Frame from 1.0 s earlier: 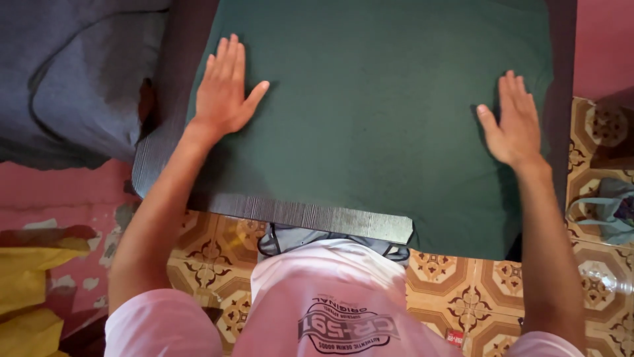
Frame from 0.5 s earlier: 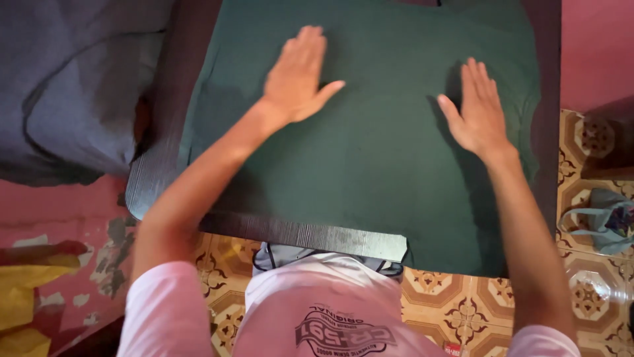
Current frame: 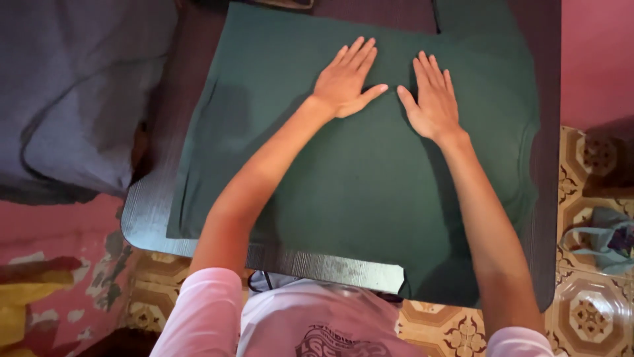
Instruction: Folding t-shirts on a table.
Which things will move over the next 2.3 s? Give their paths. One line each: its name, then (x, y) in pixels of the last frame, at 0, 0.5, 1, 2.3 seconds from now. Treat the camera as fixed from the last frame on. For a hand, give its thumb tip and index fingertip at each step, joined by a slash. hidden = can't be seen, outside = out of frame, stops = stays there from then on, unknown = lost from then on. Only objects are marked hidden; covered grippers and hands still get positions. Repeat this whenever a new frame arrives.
dark green t-shirt: (359, 141) (367, 137) (365, 135) (359, 125)
left hand: (382, 87)/(371, 47) (268, 33)/outside (268, 36)/(254, 2) (377, 109)/(363, 69)
right hand: (403, 90)/(417, 60) (475, 94)/(494, 68) (466, 97)/(483, 70) (376, 109)/(383, 78)

